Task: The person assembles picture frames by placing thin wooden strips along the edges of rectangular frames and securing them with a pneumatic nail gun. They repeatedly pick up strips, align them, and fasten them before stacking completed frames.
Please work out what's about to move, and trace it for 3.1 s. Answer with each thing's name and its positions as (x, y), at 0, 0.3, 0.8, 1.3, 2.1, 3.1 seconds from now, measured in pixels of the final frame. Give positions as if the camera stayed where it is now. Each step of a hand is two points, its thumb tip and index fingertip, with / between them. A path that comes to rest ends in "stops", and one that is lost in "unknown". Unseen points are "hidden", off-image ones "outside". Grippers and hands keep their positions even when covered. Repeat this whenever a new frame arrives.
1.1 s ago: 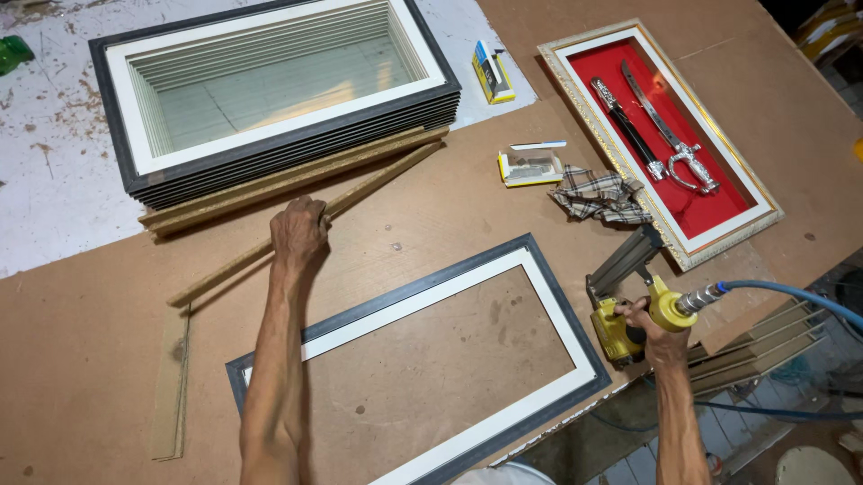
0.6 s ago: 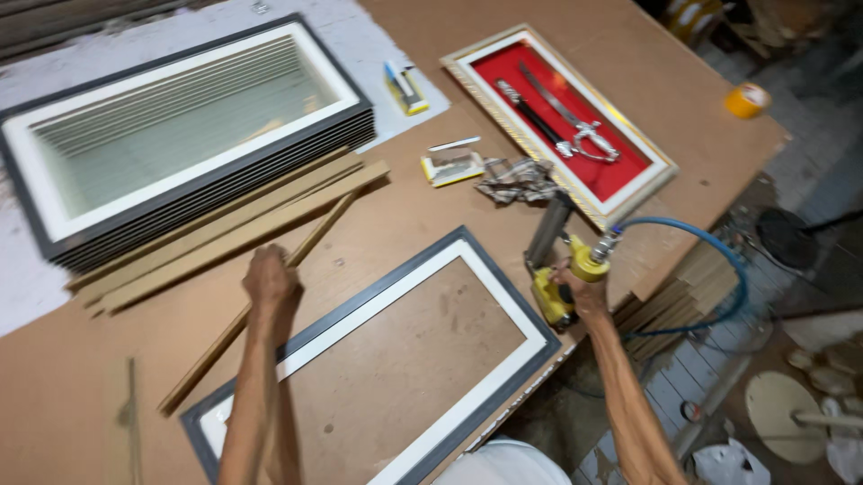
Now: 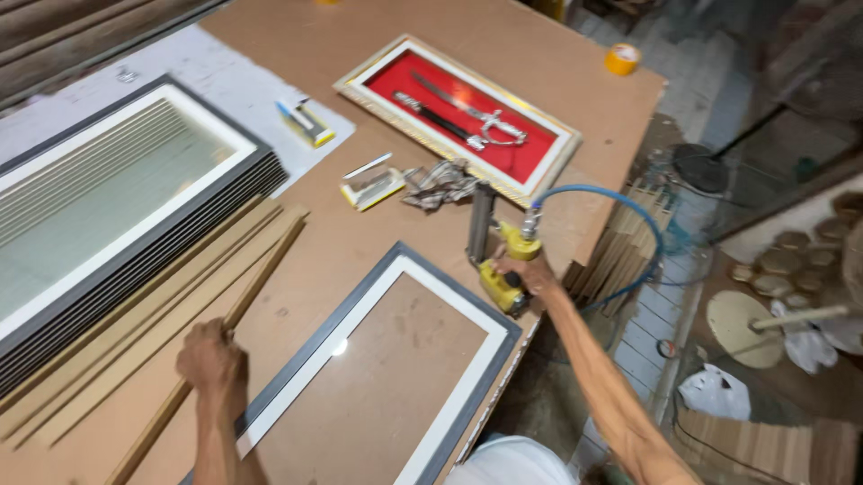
long thin wooden strip: (206, 356) (237, 359) (297, 376) (301, 371) (321, 348) (294, 390)
yellow pneumatic nail gun: (500, 259) (503, 252) (501, 254) (497, 257) (500, 256) (431, 283)
left hand: (230, 325)/(224, 313) (256, 340)/(254, 329) (312, 369)/(312, 358) (319, 357)/(320, 338) (341, 337)/(342, 315) (343, 332)/(349, 316)
right hand: (496, 261)/(498, 253) (499, 249)/(507, 243) (498, 255)/(504, 249) (499, 255)/(504, 247) (502, 248)/(505, 230) (440, 282)/(442, 279)

